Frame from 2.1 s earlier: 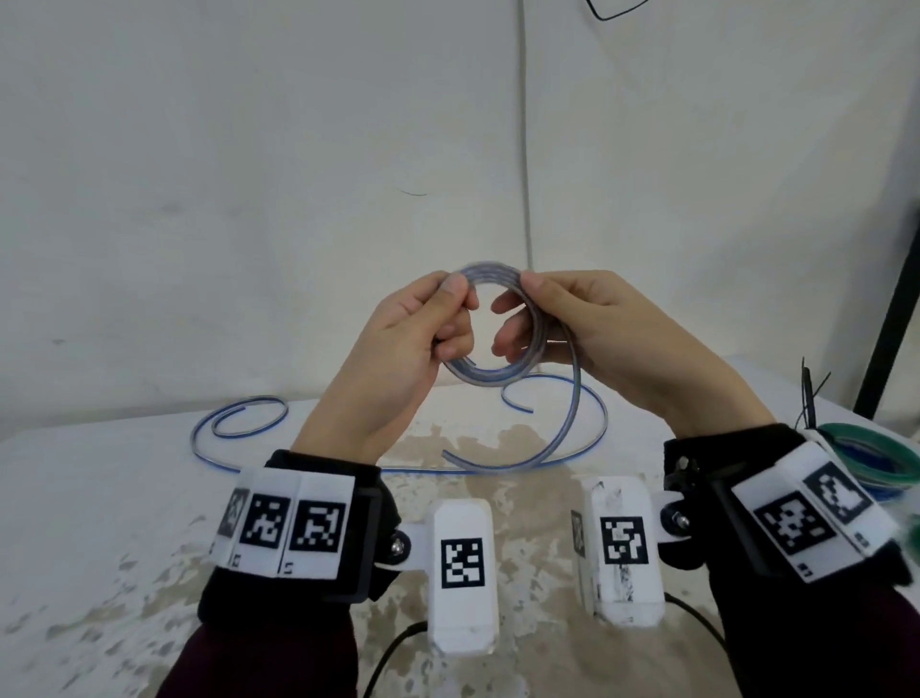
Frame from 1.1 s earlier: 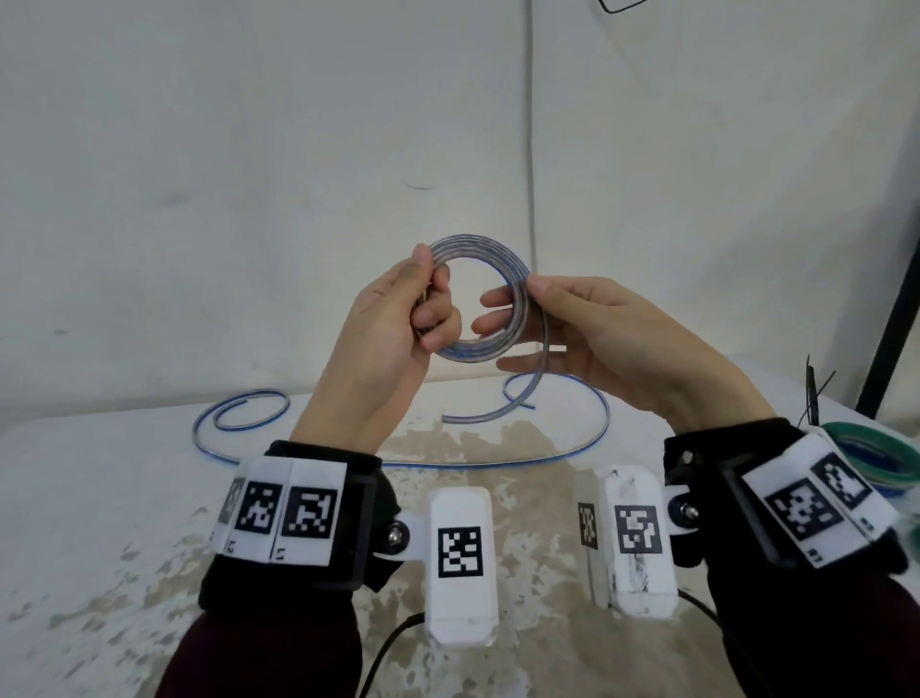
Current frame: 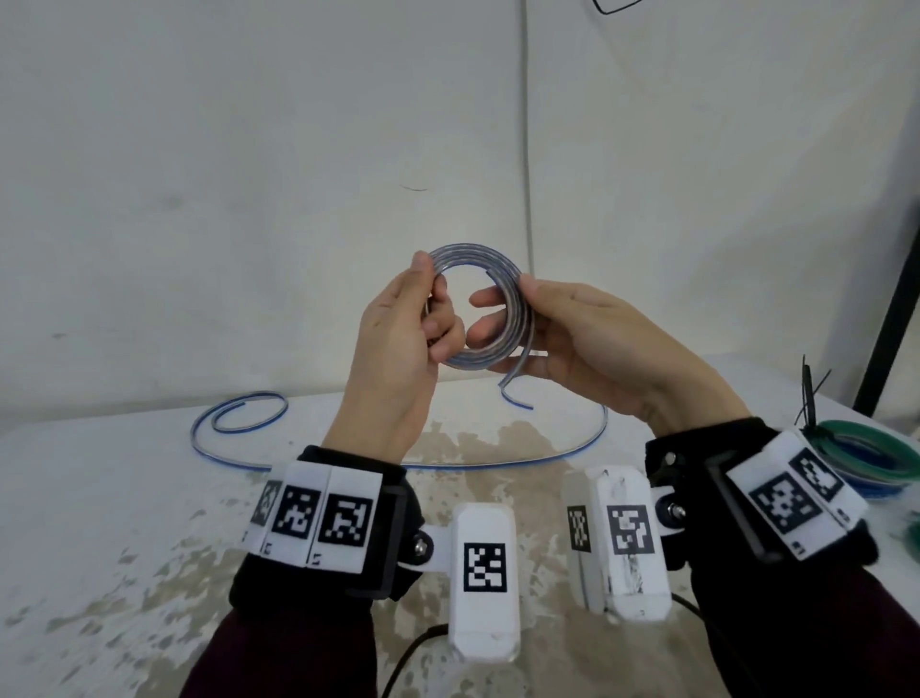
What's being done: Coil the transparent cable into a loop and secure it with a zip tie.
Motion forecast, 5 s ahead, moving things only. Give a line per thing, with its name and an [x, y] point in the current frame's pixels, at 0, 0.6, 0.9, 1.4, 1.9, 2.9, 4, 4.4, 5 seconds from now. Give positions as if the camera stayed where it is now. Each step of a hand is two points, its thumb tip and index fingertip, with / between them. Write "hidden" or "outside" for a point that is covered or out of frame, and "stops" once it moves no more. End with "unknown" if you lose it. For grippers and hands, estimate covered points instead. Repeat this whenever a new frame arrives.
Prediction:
transparent blue-tinted cable: [474, 307] [489, 370] [480, 355] [465, 363] [443, 350] outside [15, 633] [314, 455] [412, 418]
black zip tie: hidden hidden hidden hidden hidden outside outside [295, 366] [402, 362]
left hand: [419, 255]/[443, 295] [483, 300]/[485, 337] [465, 312]/[480, 317] [461, 282]/[460, 331] [443, 287]/[448, 323] outside outside [255, 275]/[299, 289] [391, 339]/[390, 359]
right hand: [519, 277]/[471, 307] [493, 297]/[493, 344] [492, 284]/[492, 333] [477, 295]/[467, 341] [470, 284]/[453, 319] [33, 505]/[6, 582] [43, 516]/[36, 597] [311, 371]/[337, 434] [407, 328]/[431, 389]

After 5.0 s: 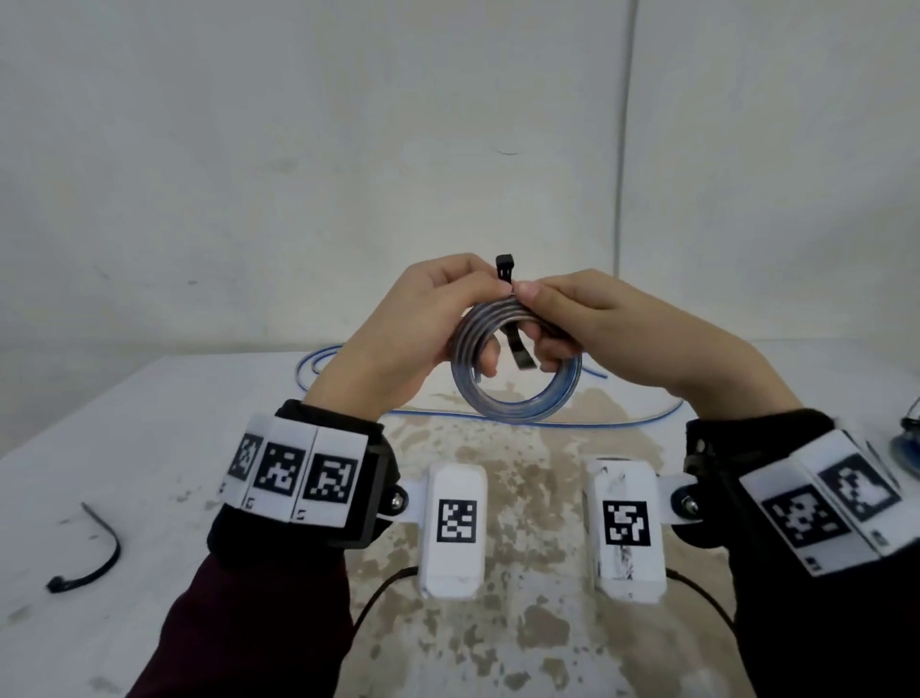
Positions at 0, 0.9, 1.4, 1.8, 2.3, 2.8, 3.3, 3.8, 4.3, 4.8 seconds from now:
transparent blue-tinted cable: [516, 360] [484, 357] [478, 332] [479, 335] [480, 339] [482, 339] [480, 346] [470, 340] [484, 351] [489, 373]
black zip tie: [510, 309] [484, 297] [495, 274] [499, 277] [502, 280] [503, 279] [505, 284] [499, 280] [506, 282] [524, 310]
left hand: [501, 289]/[502, 305] [475, 289]/[474, 295] [466, 260]/[454, 272] [465, 267]/[459, 276] [469, 269]/[466, 278] [468, 269]/[462, 280] [476, 271]/[468, 289] [477, 264]/[472, 282] [496, 276]/[490, 292] [508, 301]/[510, 312]
right hand: [516, 279]/[535, 335] [477, 317]/[474, 304] [507, 263]/[515, 306] [504, 265]/[511, 309] [509, 268]/[522, 312] [507, 266]/[524, 310] [507, 270]/[524, 315] [505, 267]/[522, 313] [509, 258]/[519, 309] [516, 275]/[512, 292]

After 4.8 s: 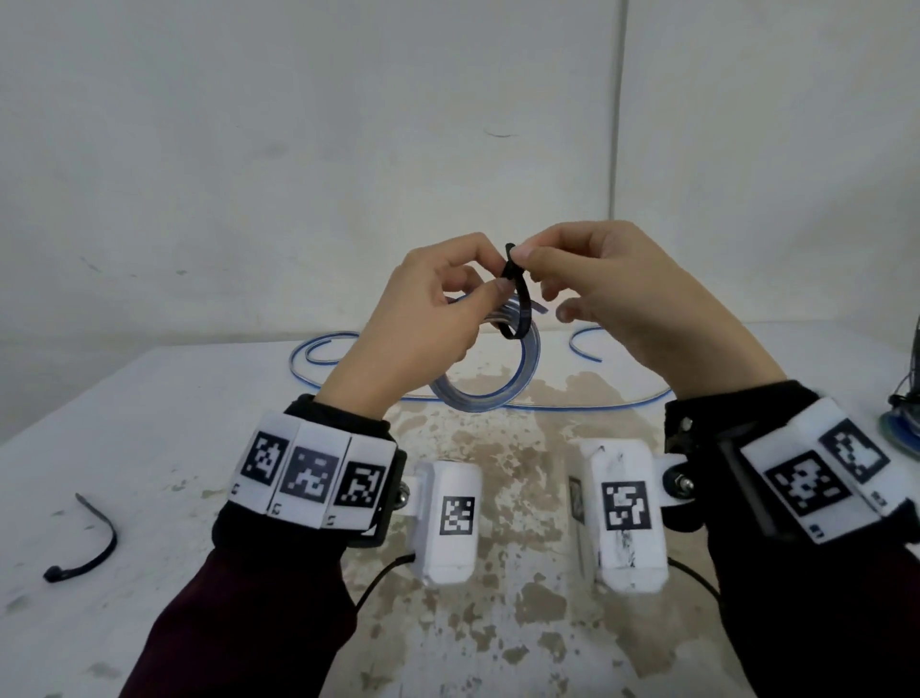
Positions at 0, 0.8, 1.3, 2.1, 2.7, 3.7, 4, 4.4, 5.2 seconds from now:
transparent blue-tinted cable: [484, 354] [485, 356] [498, 353] [511, 356] [489, 361] [513, 367] [513, 368] [517, 341] outside
black zip tie: [519, 291] [523, 268] [525, 257] [532, 238] [529, 238] [542, 249] [536, 245] [524, 244] outside
left hand: [503, 282]/[505, 292] [495, 278]/[512, 292] [502, 267]/[511, 298] [504, 277]/[535, 297] [530, 279]/[525, 307] [547, 277]/[540, 319] [541, 275]/[536, 315] [520, 242]/[544, 279] [731, 409]/[749, 412]
right hand: [510, 254]/[507, 272] [510, 252]/[522, 271] [519, 222]/[515, 257] [520, 237]/[537, 257] [517, 240]/[535, 258] [528, 254]/[545, 268] [522, 251]/[540, 266] [535, 241]/[531, 259] outside

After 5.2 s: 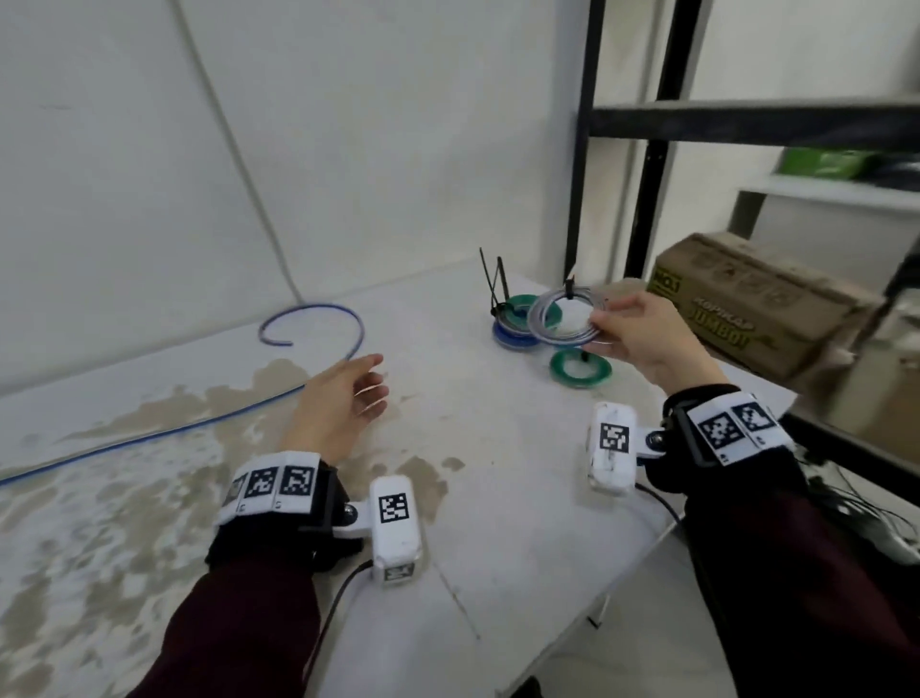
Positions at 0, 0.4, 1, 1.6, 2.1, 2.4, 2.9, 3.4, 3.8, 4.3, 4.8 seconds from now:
transparent blue-tinted cable: [566, 317] [570, 358] [573, 358] [574, 352] [557, 358] stops
black zip tie: [571, 284] [596, 326] [595, 326] [606, 330] [609, 327] [609, 327] hidden hidden hidden hidden hidden
transparent blue-striped cable: [180, 429] [180, 429] [180, 429] [180, 429] [180, 429] [180, 429] [180, 429] [257, 446] [257, 497] [250, 537] [278, 325]
left hand: [371, 360]/[381, 358] [359, 380]/[368, 380] [362, 383]/[376, 383] [361, 382]/[375, 384] [358, 384]/[375, 386] [303, 361]/[320, 370] [186, 337]/[200, 359] [140, 302]/[145, 335] [84, 298]/[83, 323] outside outside/[2, 240]
right hand: [591, 317]/[604, 310] [587, 352]/[600, 341] [585, 353]/[601, 348] [587, 348]/[603, 352] [500, 306]/[505, 315] [343, 327]/[346, 331] [297, 345]/[305, 338] [166, 333]/[164, 342] [137, 256]/[150, 273] [109, 157]/[116, 227] [114, 220]/[86, 263]

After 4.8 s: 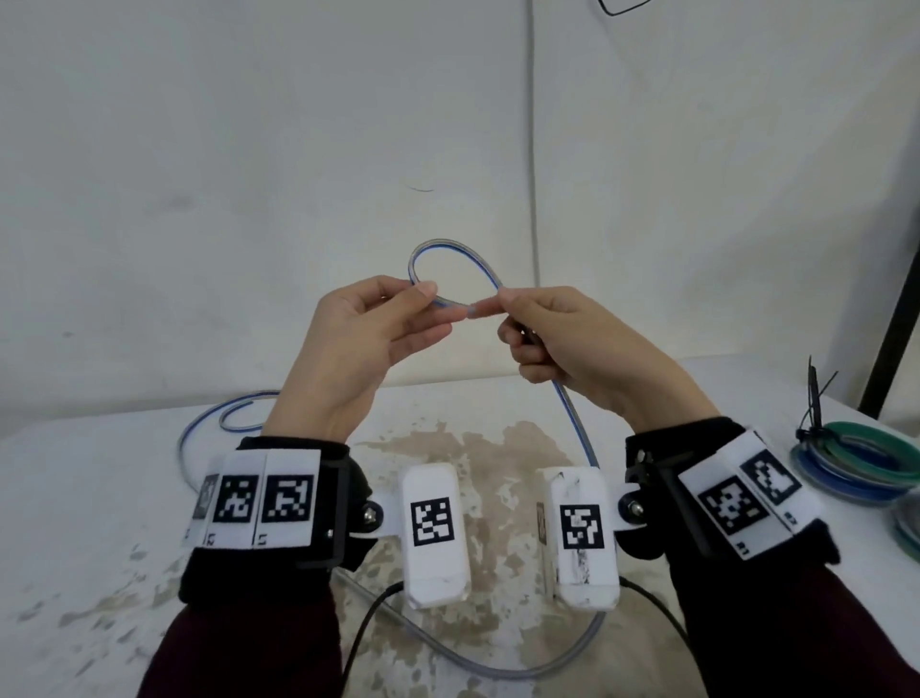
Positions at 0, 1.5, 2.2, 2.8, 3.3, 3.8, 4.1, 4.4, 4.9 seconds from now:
transparent blue-striped cable: [561, 396] [491, 355] [456, 347] [475, 341] [473, 361] [453, 356] [474, 336] [502, 360] [456, 309]
left hand: [429, 285]/[435, 295] [488, 283]/[485, 347] [444, 306]/[449, 330] [450, 269]/[454, 316] [464, 291]/[462, 331] [441, 288]/[443, 324] [450, 268]/[466, 305] [475, 301]/[483, 336] [416, 264]/[430, 295]
right hand: [501, 287]/[467, 318] [488, 283]/[492, 329] [489, 290]/[483, 321] [499, 268]/[494, 312] [489, 282]/[494, 331] [470, 285]/[472, 327] [498, 259]/[477, 306] [487, 280]/[500, 330] [492, 276]/[469, 311]

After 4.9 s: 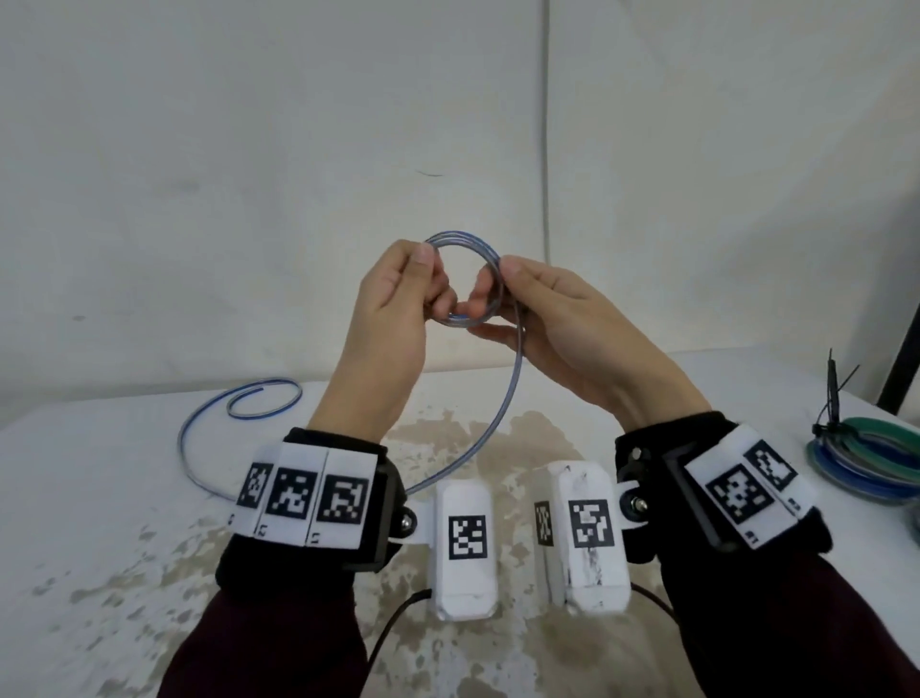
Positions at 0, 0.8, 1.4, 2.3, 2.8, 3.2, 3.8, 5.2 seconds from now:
transparent blue-striped cable: [463, 281] [473, 303] [498, 353] [489, 299] [491, 344] [495, 316] [503, 324] [488, 332]
left hand: [424, 247]/[438, 279] [446, 257]/[440, 299] [493, 298]/[482, 344] [461, 297]/[472, 291] [488, 290]/[489, 335] [465, 278]/[478, 315] [486, 272]/[500, 309] [468, 281]/[472, 322]
right hand: [502, 261]/[477, 296] [496, 256]/[468, 305] [491, 289]/[500, 327] [516, 254]/[501, 292] [496, 286]/[491, 302] [509, 261]/[503, 301] [504, 256]/[519, 306] [491, 270]/[498, 320]

